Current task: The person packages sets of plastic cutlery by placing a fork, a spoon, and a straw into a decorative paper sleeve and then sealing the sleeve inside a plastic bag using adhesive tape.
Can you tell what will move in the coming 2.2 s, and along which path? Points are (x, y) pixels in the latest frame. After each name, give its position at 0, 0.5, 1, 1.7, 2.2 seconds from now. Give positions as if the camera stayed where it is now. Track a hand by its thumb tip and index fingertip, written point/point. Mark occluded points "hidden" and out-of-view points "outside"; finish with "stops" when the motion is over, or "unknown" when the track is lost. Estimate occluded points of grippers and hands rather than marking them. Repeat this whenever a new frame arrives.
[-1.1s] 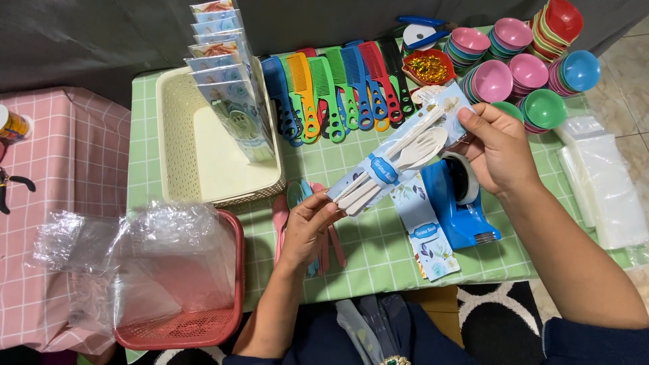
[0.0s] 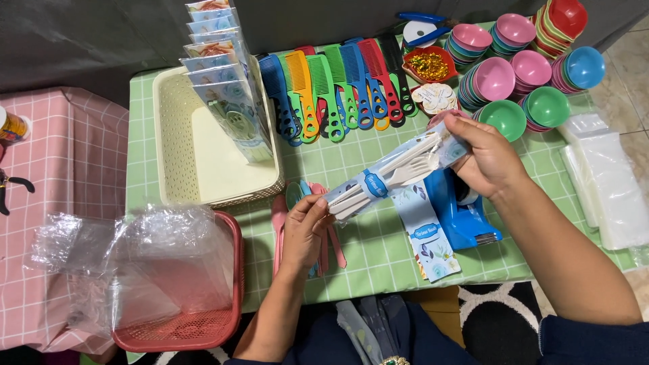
packaged white cutlery set: (398, 169) (402, 172) (401, 191) (231, 127) (234, 125)
left hand: (324, 200)/(328, 198) (331, 207)/(329, 191) (390, 206)/(393, 188) (229, 141)/(224, 130) (239, 147)/(231, 134)
right hand: (449, 115)/(441, 118) (454, 124)/(441, 127) (418, 170)/(406, 159) (416, 236)/(416, 202) (396, 231)/(394, 204)

